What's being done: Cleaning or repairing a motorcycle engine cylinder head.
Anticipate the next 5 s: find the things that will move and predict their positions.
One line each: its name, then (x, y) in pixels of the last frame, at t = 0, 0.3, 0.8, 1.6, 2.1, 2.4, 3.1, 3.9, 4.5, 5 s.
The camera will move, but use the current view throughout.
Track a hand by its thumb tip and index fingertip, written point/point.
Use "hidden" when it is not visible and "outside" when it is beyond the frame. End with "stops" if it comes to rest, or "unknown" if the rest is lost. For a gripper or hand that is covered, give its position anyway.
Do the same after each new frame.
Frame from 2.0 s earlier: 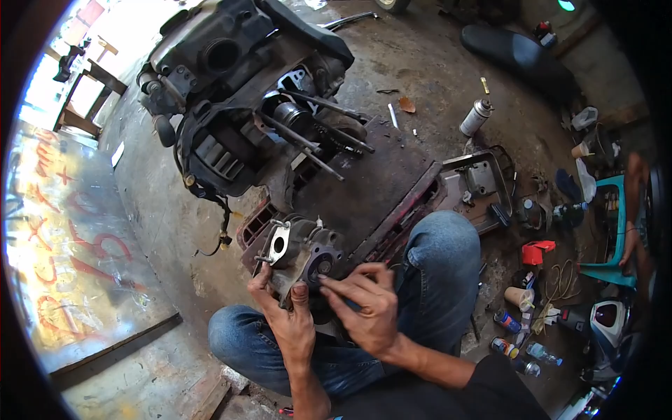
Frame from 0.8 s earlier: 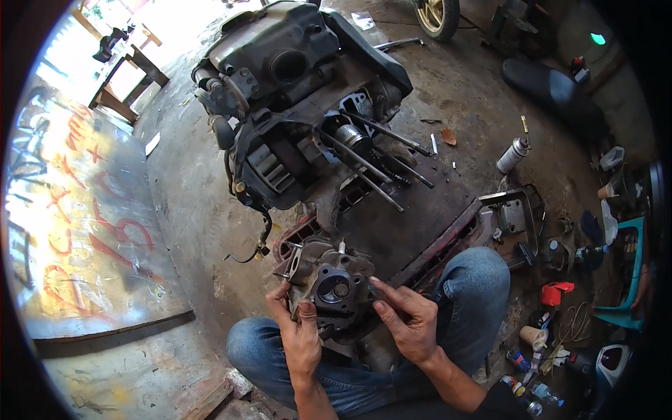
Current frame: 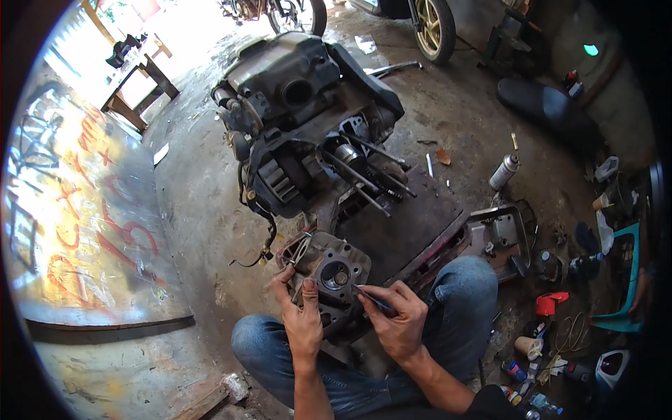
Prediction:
grey metal cylinder head: (329, 273) (333, 267) (339, 268) (339, 263) (343, 266) (344, 265) (343, 273) stops
blue-backed sandpaper strip: (374, 300) (340, 287) (339, 286) (347, 286) (357, 290) (358, 289) (500, 199) (435, 221) stops
left hand: (307, 279)/(295, 270) (318, 277)/(301, 267) (326, 279)/(304, 267) (332, 278)/(309, 266) (346, 278)/(315, 263) (349, 280)/(316, 264) (349, 286)/(320, 268) (230, 272)/(247, 270) (199, 194)/(193, 185) (154, 285)/(168, 301)
right hand: (363, 296)/(365, 281) (348, 302)/(345, 283) (340, 304)/(338, 282) (353, 304)/(347, 284) (363, 305)/(361, 284) (355, 308)/(353, 287) (501, 214)/(495, 196) (474, 203)/(467, 184) (497, 92)/(477, 72) (401, 181)/(368, 167)

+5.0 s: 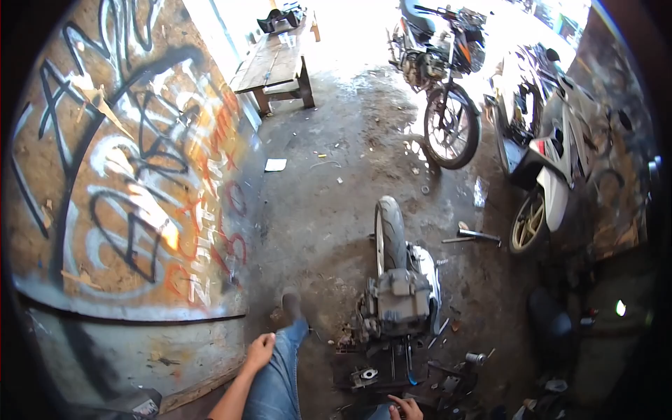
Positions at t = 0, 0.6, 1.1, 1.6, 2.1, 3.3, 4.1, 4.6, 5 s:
blue-handled screwdriver: hidden (273, 79) (273, 79) (275, 87) (335, 342) (414, 394) (393, 400) (381, 400) (377, 403)
left hand: (270, 334)/(267, 336) (277, 104)/(274, 99) (288, 96)/(276, 85) (273, 99)/(273, 99) (312, 332)/(313, 328) (337, 370)/(337, 369) (363, 376)/(367, 361) (377, 373)/(380, 361) (377, 371)/(378, 362)
right hand: (394, 407)/(393, 396) (319, 267)/(319, 267) (318, 325)/(320, 327) (317, 294)/(316, 295) (334, 364)/(356, 344) (414, 390)/(412, 389) (384, 387)/(385, 384) (369, 386)/(373, 384) (367, 391)/(372, 389)

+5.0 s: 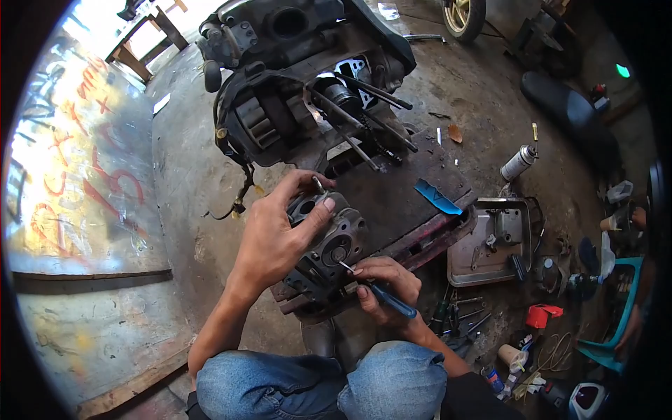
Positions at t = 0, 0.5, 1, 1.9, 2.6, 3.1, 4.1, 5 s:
blue-handled screwdriver: (380, 292) (381, 293) (376, 297) (372, 296) (367, 294) (367, 293) (366, 291) (380, 295)
right hand: (355, 285)/(361, 272) (354, 282)/(354, 276) (350, 290)/(357, 290) (338, 286)/(350, 287) (337, 286)/(350, 286) (336, 287)/(349, 285) (335, 284)/(347, 283) (342, 288)/(354, 287)

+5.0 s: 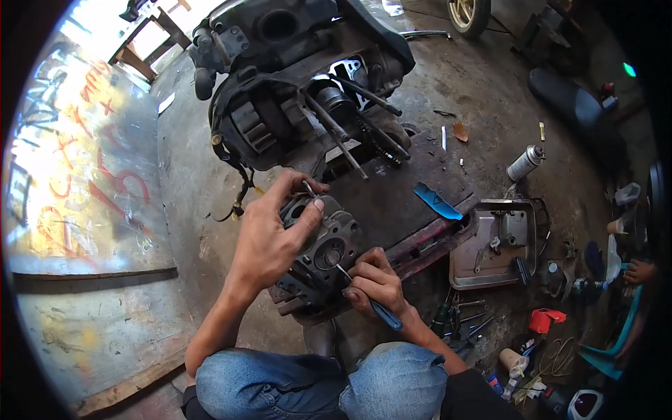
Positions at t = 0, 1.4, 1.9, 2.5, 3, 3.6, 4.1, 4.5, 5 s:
blue-handled screwdriver: (372, 300) (370, 291) (371, 289) (368, 290) (371, 291) (371, 281) (366, 285) (368, 290) (368, 294)
right hand: (336, 292)/(347, 291) (349, 275)/(354, 283) (350, 273)/(350, 281) (346, 271)/(350, 279) (352, 272)/(355, 282) (349, 270)/(351, 278) (338, 270)/(345, 276) (338, 275)/(348, 282) (337, 279)/(346, 283)

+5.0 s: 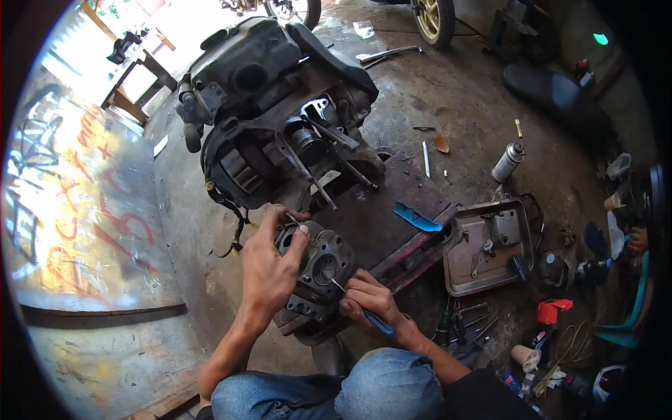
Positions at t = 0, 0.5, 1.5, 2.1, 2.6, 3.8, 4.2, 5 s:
blue-handled screwdriver: (364, 310) (363, 306) (423, 285) (564, 272) (395, 320) (369, 287) (356, 298) (355, 294)
left hand: (298, 226)/(293, 216) (300, 229)/(295, 219) (296, 228)/(289, 217) (290, 238)/(281, 221) (313, 246)/(296, 228) (303, 238)/(290, 229) (297, 244)/(287, 235) (298, 245)/(288, 235)
right hand: (334, 299)/(343, 302) (333, 294)/(342, 297) (399, 264)/(399, 272) (532, 279)/(562, 221) (402, 340)/(387, 293) (363, 284)/(357, 263) (348, 296)/(346, 280) (343, 289)/(347, 287)

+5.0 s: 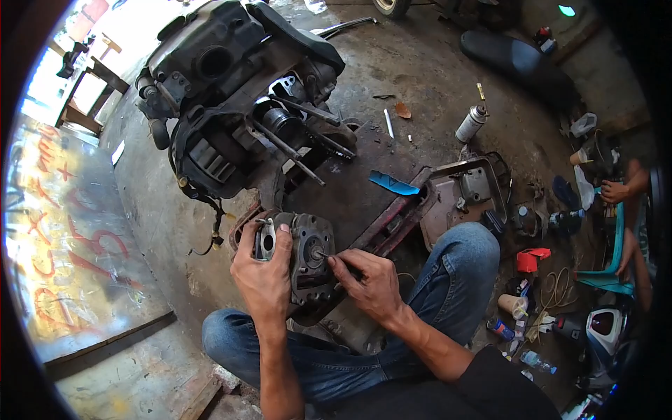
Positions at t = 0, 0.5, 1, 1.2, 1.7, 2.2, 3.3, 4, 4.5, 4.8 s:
blue-handled screwdriver: (344, 267) (344, 265) (346, 268) (343, 265) (351, 273) (345, 278) stops
left hand: (282, 227)/(269, 220) (282, 227)/(268, 219) (283, 227)/(267, 219) (281, 226)/(266, 220) (283, 226)/(268, 219) (278, 225)/(267, 210) stops
right hand: (332, 264)/(335, 261) (331, 264)/(336, 263) (333, 266)/(338, 265) (333, 264)/(338, 263) (343, 272)/(340, 251) (335, 277)/(332, 256) stops

